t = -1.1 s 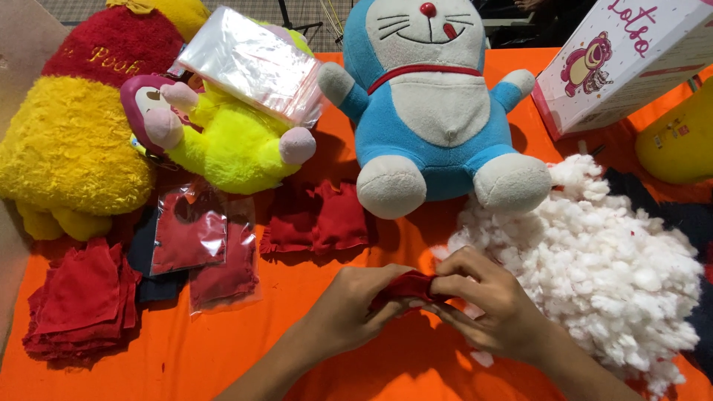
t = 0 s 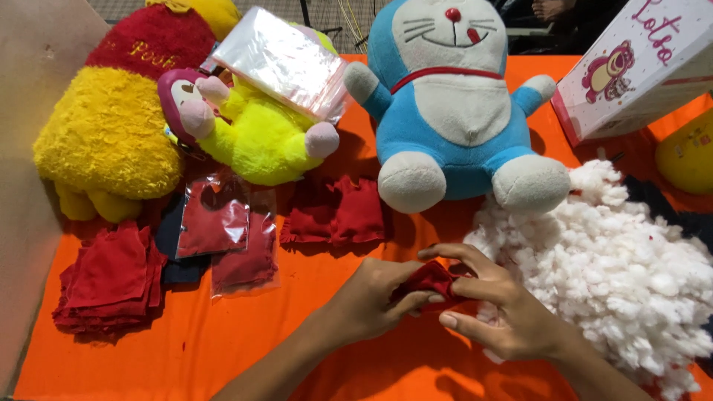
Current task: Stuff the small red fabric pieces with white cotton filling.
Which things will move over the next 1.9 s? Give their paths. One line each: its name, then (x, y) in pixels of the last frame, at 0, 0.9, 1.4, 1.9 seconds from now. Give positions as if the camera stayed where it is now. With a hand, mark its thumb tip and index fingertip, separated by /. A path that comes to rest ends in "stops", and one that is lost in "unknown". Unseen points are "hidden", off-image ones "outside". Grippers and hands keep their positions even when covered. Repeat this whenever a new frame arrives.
left hand: (438, 298)/(439, 284) (425, 302)/(441, 272) (430, 305)/(442, 277) (420, 305)/(444, 283)
right hand: (442, 317)/(437, 309) (447, 302)/(454, 279) (450, 307)/(460, 301) (452, 307)/(449, 300)

